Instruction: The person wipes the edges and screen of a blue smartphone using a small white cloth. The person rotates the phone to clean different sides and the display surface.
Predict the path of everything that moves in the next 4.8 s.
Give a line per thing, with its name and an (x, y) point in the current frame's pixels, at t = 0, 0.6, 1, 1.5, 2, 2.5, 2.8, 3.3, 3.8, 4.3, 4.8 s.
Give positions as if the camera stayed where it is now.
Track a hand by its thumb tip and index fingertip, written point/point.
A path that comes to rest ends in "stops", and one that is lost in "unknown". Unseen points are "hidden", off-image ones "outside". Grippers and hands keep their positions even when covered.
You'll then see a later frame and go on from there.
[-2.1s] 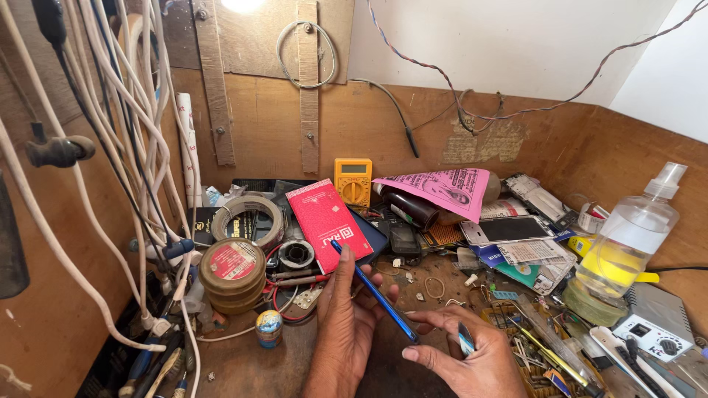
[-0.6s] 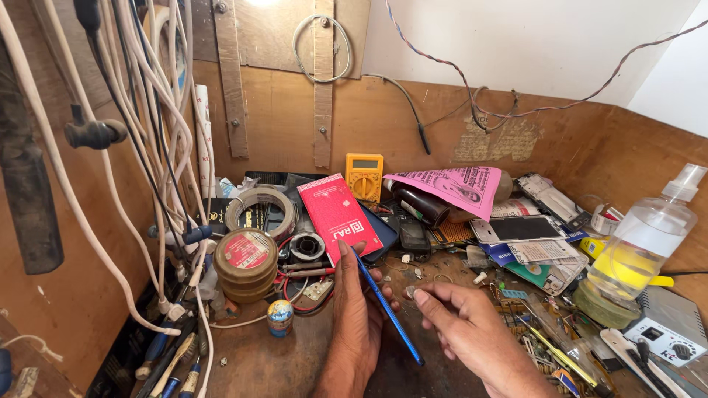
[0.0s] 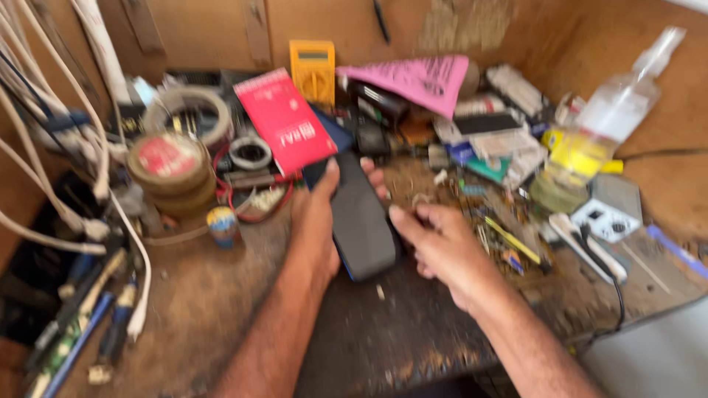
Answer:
blue smartphone: (356, 219) (368, 205) (370, 191) (360, 189) (359, 197) (362, 195) (365, 195) (362, 196) (360, 197) stops
thin metal pry tool: (407, 212) (439, 228) (436, 221) (436, 226) (438, 232) (444, 225) (419, 219) (441, 239) (444, 241) (445, 241) (439, 237)
left hand: (336, 164)/(362, 165) (368, 161)/(364, 152) (381, 159)/(359, 147) (373, 160)/(351, 137) (372, 163)/(354, 143) (373, 164)/(347, 137) (375, 160)/(348, 136) (372, 162)/(347, 147) (371, 163)/(347, 156) (375, 163)/(343, 154) (375, 163)/(340, 151)
right hand: (394, 214)/(397, 233) (399, 231)/(408, 234) (399, 212)/(419, 218) (395, 222)/(404, 230) (396, 229)/(398, 227) (413, 220)/(411, 229) (431, 226)/(420, 235) (419, 231)/(420, 208) (420, 229)/(423, 215) (426, 233)/(429, 216) (419, 228)/(423, 214)

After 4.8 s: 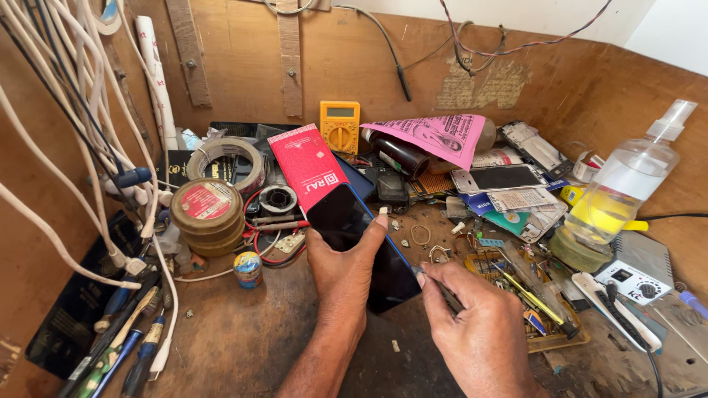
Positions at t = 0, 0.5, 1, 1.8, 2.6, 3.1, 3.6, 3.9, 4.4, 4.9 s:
blue smartphone: (363, 249) (371, 245) (412, 249) (409, 272) (384, 255) (360, 243) (346, 243) (357, 237) stops
thin metal pry tool: (446, 295) (438, 281) (503, 235) (482, 232) (464, 223) (405, 258) (398, 284) (396, 282) (392, 282) (389, 281)
left hand: (382, 219)/(349, 206) (377, 215)/(359, 204) (375, 221)/(403, 232) (406, 249)/(410, 277) (390, 223)/(391, 230) (359, 211)/(359, 211) (325, 204)/(348, 214) (335, 191)/(357, 223) stops
right hand: (425, 284)/(429, 270) (401, 290)/(414, 275) (462, 249)/(464, 230) (452, 247)/(446, 226) (427, 232)/(432, 209) (409, 261)/(391, 258) (395, 285)/(387, 270) (394, 284)/(387, 273) (389, 282)/(387, 269) (386, 282)/(385, 268)

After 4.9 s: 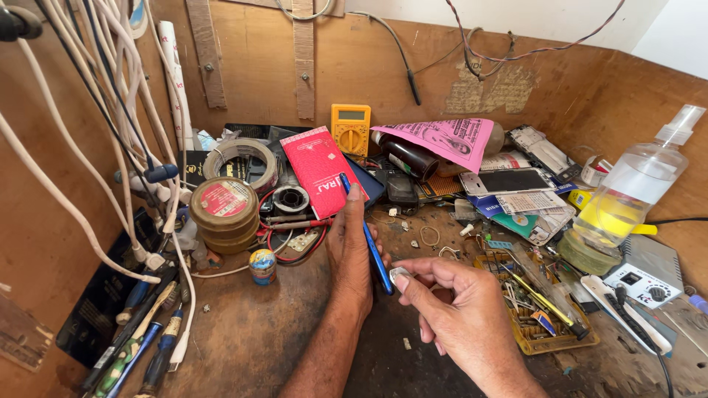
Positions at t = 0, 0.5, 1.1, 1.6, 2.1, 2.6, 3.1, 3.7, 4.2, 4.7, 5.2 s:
blue smartphone: (367, 234) (366, 234) (362, 235) (359, 237) (358, 238) (363, 238) (372, 244) (387, 235) (373, 234) stops
thin metal pry tool: (402, 279) (400, 278) (393, 276) (385, 273) (383, 268) (393, 302) (452, 331) (454, 288) (448, 272) (437, 269) (438, 271)
left hand: (350, 193)/(367, 221) (348, 193)/(369, 215) (344, 194)/(366, 213) (340, 197)/(367, 203) (339, 198)/(365, 199) (341, 198)/(362, 205) (328, 201)/(382, 206) (408, 216)/(394, 208) (401, 217)/(368, 203) (404, 219)/(360, 209) (407, 219)/(356, 208)
right hand: (398, 279)/(397, 266) (397, 278)/(395, 266) (387, 281)/(387, 270) (381, 278)/(380, 271) (381, 274)/(380, 272) (392, 304)/(388, 294) (425, 285)/(427, 297) (419, 280)/(435, 286) (440, 275)/(439, 260) (437, 274)/(439, 265) (437, 277)/(436, 269)

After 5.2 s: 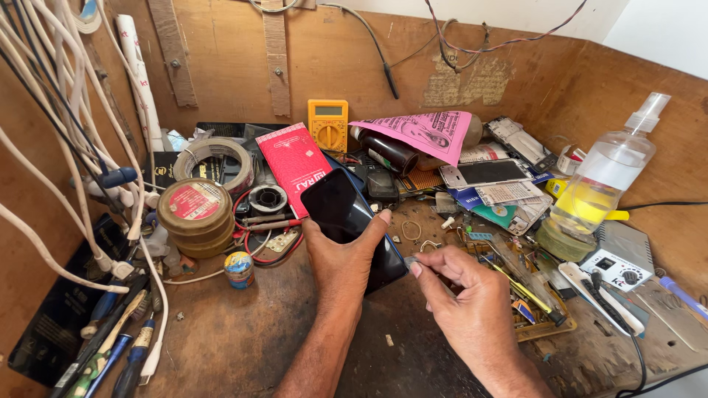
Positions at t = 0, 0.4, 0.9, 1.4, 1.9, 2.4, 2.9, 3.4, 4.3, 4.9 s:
blue smartphone: (354, 231) (355, 231) (357, 229) (350, 232) (347, 230) (348, 230) (350, 231) (354, 226) (351, 230) (391, 246)
thin metal pry tool: (418, 266) (438, 283) (433, 284) (429, 269) (439, 294) (417, 262) (414, 263) (432, 273) (430, 283) (457, 197)
left hand: (384, 215)/(334, 206) (387, 213)/(326, 203) (389, 213)/(324, 198) (380, 210)/(329, 206) (376, 212)/(335, 204) (377, 212)/(331, 209) (381, 212)/(330, 209) (385, 211)/(329, 207) (373, 212)/(346, 205) (390, 214)/(407, 231)
right hand: (417, 273)/(416, 264) (416, 270)/(418, 263) (414, 268)/(416, 260) (415, 264)/(415, 261) (433, 262)/(418, 264) (419, 266)/(413, 254) (414, 269)/(409, 256) (415, 267)/(415, 253) (408, 261)/(411, 258) (435, 221)/(426, 208)

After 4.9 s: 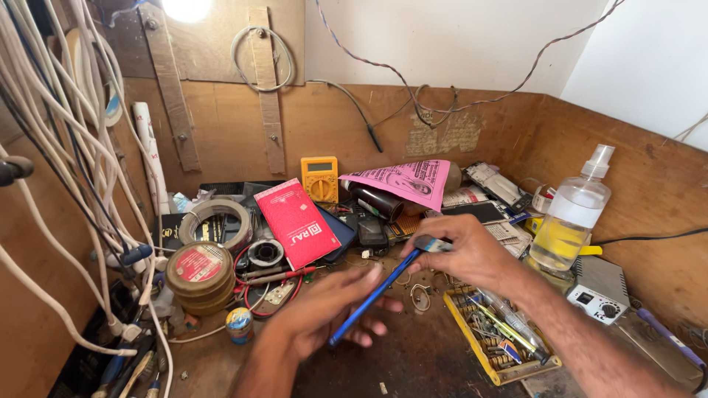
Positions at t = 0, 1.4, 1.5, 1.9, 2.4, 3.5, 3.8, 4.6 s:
blue smartphone: (376, 294) (344, 296) stops
thin metal pry tool: (434, 244) (316, 262) (313, 261) (309, 261) hidden (307, 259) (306, 261) hidden
left hand: (371, 266)/(390, 278) (300, 244)/(310, 259) (298, 245)/(308, 258) (300, 244)/(311, 257) (301, 245)/(314, 253) (302, 244)/(317, 253) stops
right hand: (415, 267)/(407, 256) (312, 262)/(313, 266) (310, 263)/(313, 261) (303, 260)/(307, 260) (306, 262)/(309, 260) (307, 263)/(311, 267) (304, 263)/(309, 267) (305, 259)/(308, 262)

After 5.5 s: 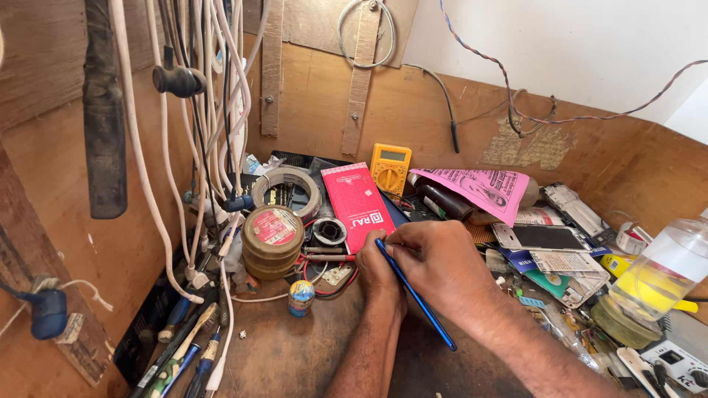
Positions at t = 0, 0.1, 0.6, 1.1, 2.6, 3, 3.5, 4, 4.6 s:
left hand: (377, 229)/(389, 239) (377, 230)/(390, 243) (381, 231)/(396, 244) (381, 233)/(401, 241) (380, 235)/(393, 250) (383, 230)/(394, 245) (398, 237)/(404, 248) stops
right hand: (388, 246)/(389, 238) (393, 247)/(395, 251) (396, 246)/(395, 251) (396, 240)/(398, 241) (393, 250)/(397, 259) (400, 245)/(403, 258) (418, 251)/(418, 252) (411, 253)/(410, 262) (415, 253)/(409, 259)

